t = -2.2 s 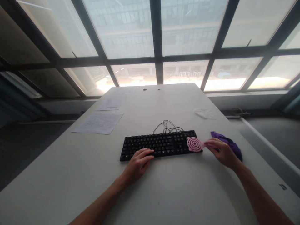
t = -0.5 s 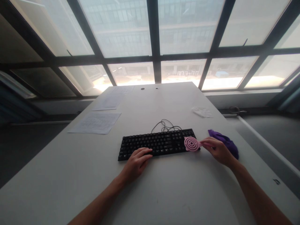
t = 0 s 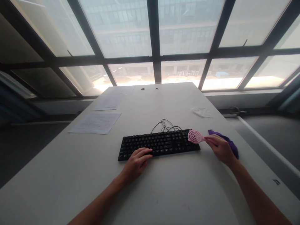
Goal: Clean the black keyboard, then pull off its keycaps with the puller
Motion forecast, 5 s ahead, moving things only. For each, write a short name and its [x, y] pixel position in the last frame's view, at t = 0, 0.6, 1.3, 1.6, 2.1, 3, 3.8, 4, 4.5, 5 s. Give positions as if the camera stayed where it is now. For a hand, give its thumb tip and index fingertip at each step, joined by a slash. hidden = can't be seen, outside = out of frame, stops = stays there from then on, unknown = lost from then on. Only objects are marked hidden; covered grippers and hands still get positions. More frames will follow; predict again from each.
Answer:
pink spiral brush: [196, 137] [195, 135] [191, 144] [190, 144] [188, 146] [197, 143] [194, 141] [192, 139] [191, 140] [193, 136]
right hand: [206, 141]/[204, 139] [205, 140]/[203, 138] [202, 146]/[199, 145] [201, 146]/[198, 145] [198, 148]/[195, 146] [208, 145]/[205, 143] [205, 144]/[203, 142] [202, 143]/[201, 142] [202, 144]/[200, 142] [203, 141]/[201, 139]

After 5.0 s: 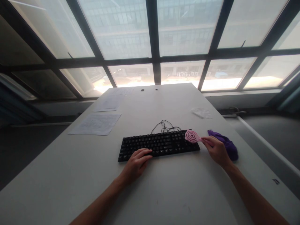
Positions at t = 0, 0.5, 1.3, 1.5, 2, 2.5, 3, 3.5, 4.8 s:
pink spiral brush: [193, 136] [188, 145] [190, 147] [189, 147] [182, 148] [172, 149] [158, 151] [150, 153] [158, 151]
left hand: [147, 160]/[152, 158] [147, 160]/[153, 158] [147, 160]/[153, 158] [147, 160]/[153, 158] [138, 153]/[143, 148] [125, 149]/[126, 142] [124, 151]/[126, 145] stops
right hand: [202, 141]/[201, 139] [199, 147]/[196, 145] [201, 149]/[198, 147] [200, 149]/[197, 147] [193, 149]/[190, 148] [184, 149]/[180, 149] [169, 150]/[165, 150] [161, 152]/[157, 152] [168, 152]/[165, 151]

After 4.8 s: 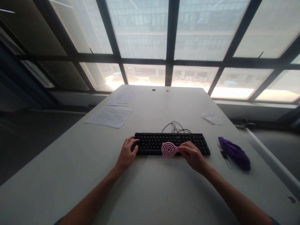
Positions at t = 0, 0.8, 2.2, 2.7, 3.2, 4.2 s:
pink spiral brush: [170, 149] [148, 148] [160, 149] [147, 148] [156, 149] [152, 149]
right hand: [180, 151]/[177, 150] [158, 148]/[155, 148] [170, 150]/[167, 150] [156, 148]/[154, 149] [165, 149]/[162, 150] [161, 148]/[158, 149]

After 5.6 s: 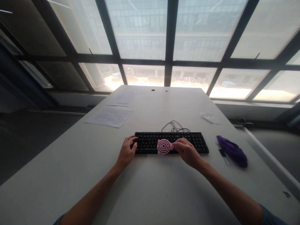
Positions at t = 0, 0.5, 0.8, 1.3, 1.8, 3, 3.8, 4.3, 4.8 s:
pink spiral brush: [165, 146] [145, 150] [142, 150] [179, 135] [234, 122] [225, 128] [227, 131] stops
black keyboard: [169, 142] [169, 142] [169, 142] [169, 142] [169, 142] [169, 142] [170, 149] [173, 157] [175, 158]
left hand: [136, 143]/[138, 139] [134, 140]/[137, 138] [133, 140]/[137, 138] [134, 140]/[137, 138] [133, 139]/[136, 137] [133, 138]/[135, 136] [134, 142]/[135, 138] [134, 147]/[132, 140] [135, 144]/[137, 143]
right hand: [175, 147]/[171, 148] [155, 149]/[152, 150] [152, 149]/[150, 151] [192, 140]/[187, 139] [238, 127]/[237, 129] [228, 126]/[227, 126] [201, 143]/[201, 138] [216, 149]/[214, 146] [221, 152]/[220, 149]

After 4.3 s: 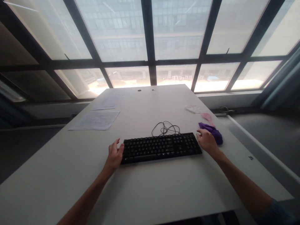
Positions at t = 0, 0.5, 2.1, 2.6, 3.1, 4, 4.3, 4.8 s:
black keyboard: [160, 148] [162, 148] [161, 153] [162, 147] [163, 142] [166, 153] [164, 153] [167, 153]
black wire keycap puller: [202, 134] [201, 132] [195, 131] [191, 128] [188, 125] [173, 126] [171, 126] [168, 131]
left hand: [122, 144]/[120, 139] [122, 141]/[126, 141] [120, 144]/[120, 140] unknown
right hand: [197, 134]/[196, 132] [202, 136]/[202, 134] [196, 129]/[195, 130] unknown

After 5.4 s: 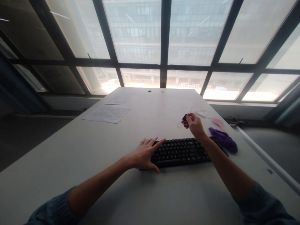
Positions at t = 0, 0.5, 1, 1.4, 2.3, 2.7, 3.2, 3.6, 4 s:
black keyboard: [179, 153] [182, 152] [186, 152] stops
black wire keycap puller: [185, 119] [149, 130] [146, 134] [144, 137] [149, 134] [147, 135] [146, 138] stops
left hand: [158, 171]/[163, 139] [141, 141]/[144, 148] [141, 139]/[147, 142] [141, 138]/[144, 146] [144, 140]/[146, 139] [143, 139]/[146, 142] [144, 142]/[146, 142] stops
right hand: [185, 115]/[185, 118] [151, 129]/[151, 130] [148, 134]/[146, 135] [145, 138]/[144, 139] [148, 136]/[148, 140] [147, 138]/[146, 141] [146, 140]/[146, 145] [146, 140]/[148, 145] [147, 138]/[146, 143]

